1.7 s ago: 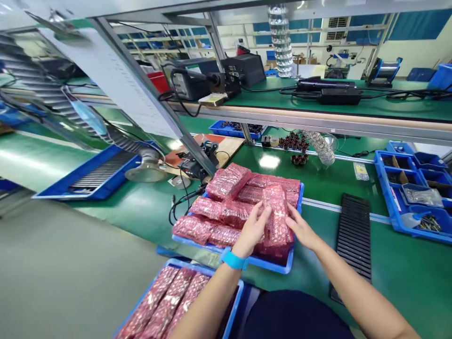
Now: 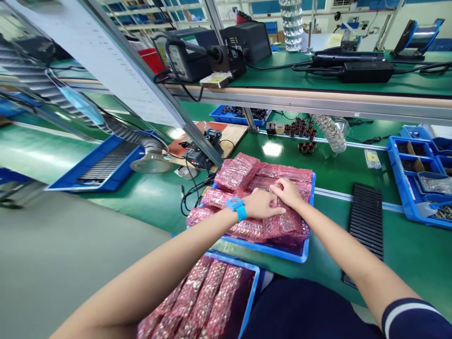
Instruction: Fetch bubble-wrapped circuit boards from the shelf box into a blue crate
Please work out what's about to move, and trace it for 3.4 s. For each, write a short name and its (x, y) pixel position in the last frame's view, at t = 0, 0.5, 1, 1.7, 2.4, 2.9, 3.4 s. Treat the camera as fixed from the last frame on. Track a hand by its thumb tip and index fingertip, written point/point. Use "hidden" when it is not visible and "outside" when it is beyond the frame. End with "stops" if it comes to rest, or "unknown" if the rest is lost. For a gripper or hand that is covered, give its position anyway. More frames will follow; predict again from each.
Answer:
pink bubble wrap: (280, 215) (280, 212) (278, 212) (269, 219) (249, 202) (238, 219) (229, 226)
stack of green circuit boards: hidden (271, 198) (270, 197) (273, 214) (321, 213) (306, 220) (281, 229)
left hand: (284, 213)/(271, 211) (276, 213)/(266, 229) (274, 203)/(263, 216) (236, 210)/(233, 232) (184, 189)/(187, 211) (151, 216)/(173, 234) (202, 235)/(205, 230)
right hand: (272, 186)/(277, 189) (277, 184)/(281, 189) (278, 185)/(282, 189) (279, 186)/(284, 188) (329, 222)/(339, 189) (314, 229)/(326, 187) (285, 231)/(300, 195)

